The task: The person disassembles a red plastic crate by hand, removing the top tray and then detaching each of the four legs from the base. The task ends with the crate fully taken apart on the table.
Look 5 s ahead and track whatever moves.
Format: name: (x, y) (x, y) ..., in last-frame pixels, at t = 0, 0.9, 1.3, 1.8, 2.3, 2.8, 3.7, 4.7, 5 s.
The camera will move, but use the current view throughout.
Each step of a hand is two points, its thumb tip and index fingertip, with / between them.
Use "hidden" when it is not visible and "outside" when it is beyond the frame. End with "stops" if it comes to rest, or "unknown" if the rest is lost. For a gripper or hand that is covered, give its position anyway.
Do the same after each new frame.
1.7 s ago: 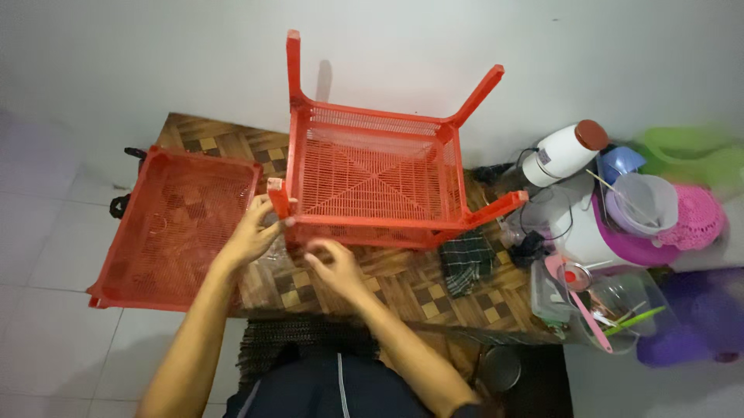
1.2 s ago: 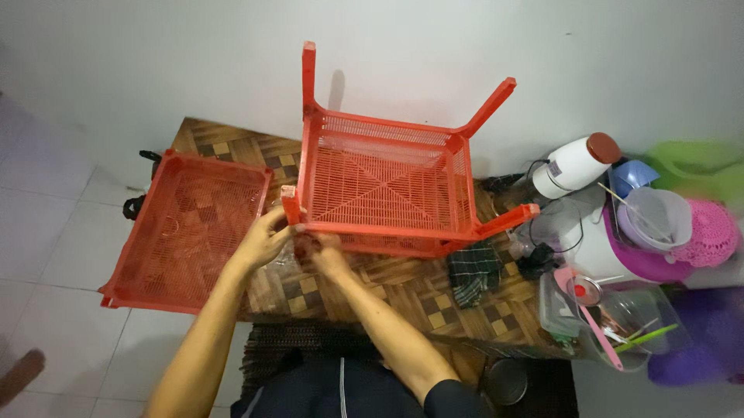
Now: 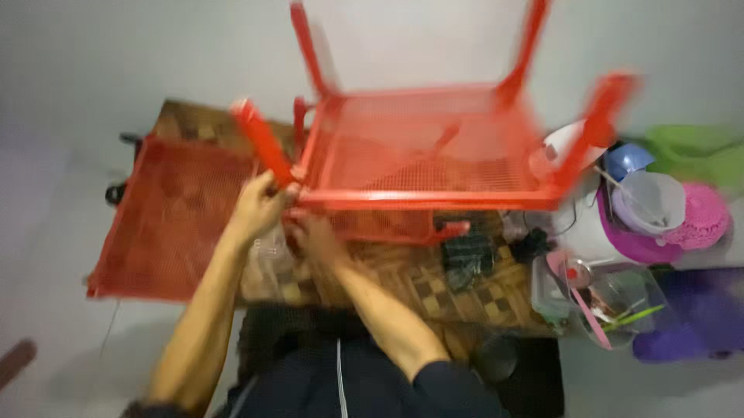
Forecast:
red mesh tray with four long legs: (421, 151) (377, 161) (379, 168) (380, 167) (362, 154) (260, 143) (173, 200) (168, 202) (168, 207)
left hand: (298, 194)/(301, 184) (284, 196)/(281, 182) (286, 198)/(285, 184) (286, 202)/(285, 188) (274, 198)/(267, 183) (189, 242)/(175, 228) (181, 291)/(165, 290) (200, 277)/(183, 277) (208, 273)/(187, 275)
right hand: (295, 231)/(288, 223) (440, 245)/(442, 249) (474, 223)/(485, 207) (476, 220)/(485, 205) (466, 200)/(474, 187) (383, 142)/(387, 124) (246, 119)/(248, 101) (242, 130)/(244, 101) (234, 126)/(235, 96)

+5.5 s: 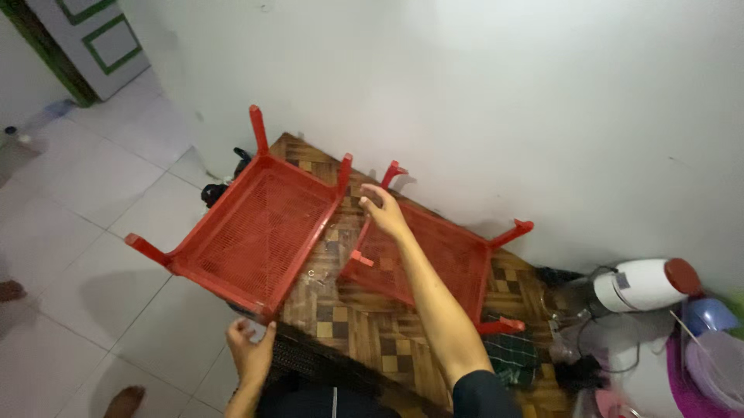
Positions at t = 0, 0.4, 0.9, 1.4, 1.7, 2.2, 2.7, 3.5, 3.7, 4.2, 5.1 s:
left hand: (274, 322)/(247, 319) (321, 322)/(313, 313) (370, 279)/(361, 249) (370, 277)/(370, 265) (366, 285)/(366, 273) (396, 304)/(390, 284) (482, 377)/(486, 352) (477, 369)/(486, 355) (478, 371)/(488, 358) (478, 372)/(485, 359) (478, 374)/(483, 363)
right hand: (361, 199)/(362, 185) (424, 259)/(420, 250) (519, 335)/(536, 324) (513, 347)/(519, 339) (510, 364)/(516, 357) (493, 367)/(505, 356) (465, 365)/(469, 354) (460, 367)/(468, 357) (460, 365)/(474, 356) (461, 369)/(465, 359) (461, 367)/(465, 359)

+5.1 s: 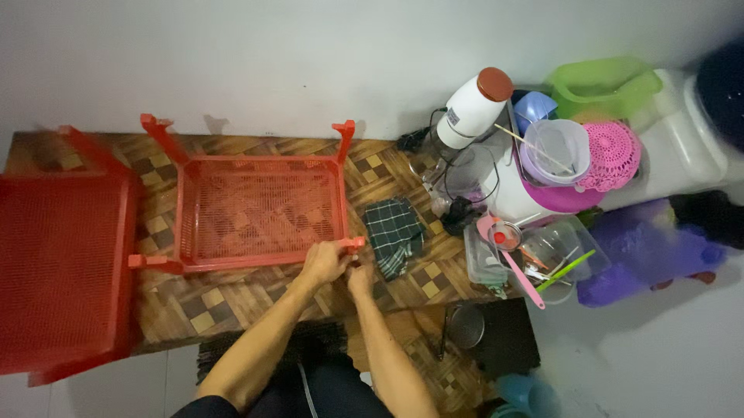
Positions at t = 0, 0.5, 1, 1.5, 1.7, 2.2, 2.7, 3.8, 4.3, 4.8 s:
red plastic crate leg: (350, 245) (350, 245) (350, 245) (351, 243) (349, 243) (344, 246) (342, 243) (359, 243) (375, 233) (371, 251)
left hand: (353, 257)/(355, 244) (354, 256)/(359, 245) (351, 257)/(356, 239) (328, 258)/(331, 250) (327, 257)/(332, 249) (328, 257)/(329, 251) (335, 254)/(338, 245) (340, 260)/(345, 240) (342, 258)/(346, 241) (327, 266)/(328, 247)
right hand: (348, 256)/(350, 246) (352, 247)/(357, 239) (350, 251)/(354, 238) (344, 252)/(352, 244) (343, 250)/(351, 238) (341, 251)/(347, 241) (338, 250)/(346, 248) (345, 248)/(349, 243) (359, 236)/(366, 241) (360, 268)/(370, 268)

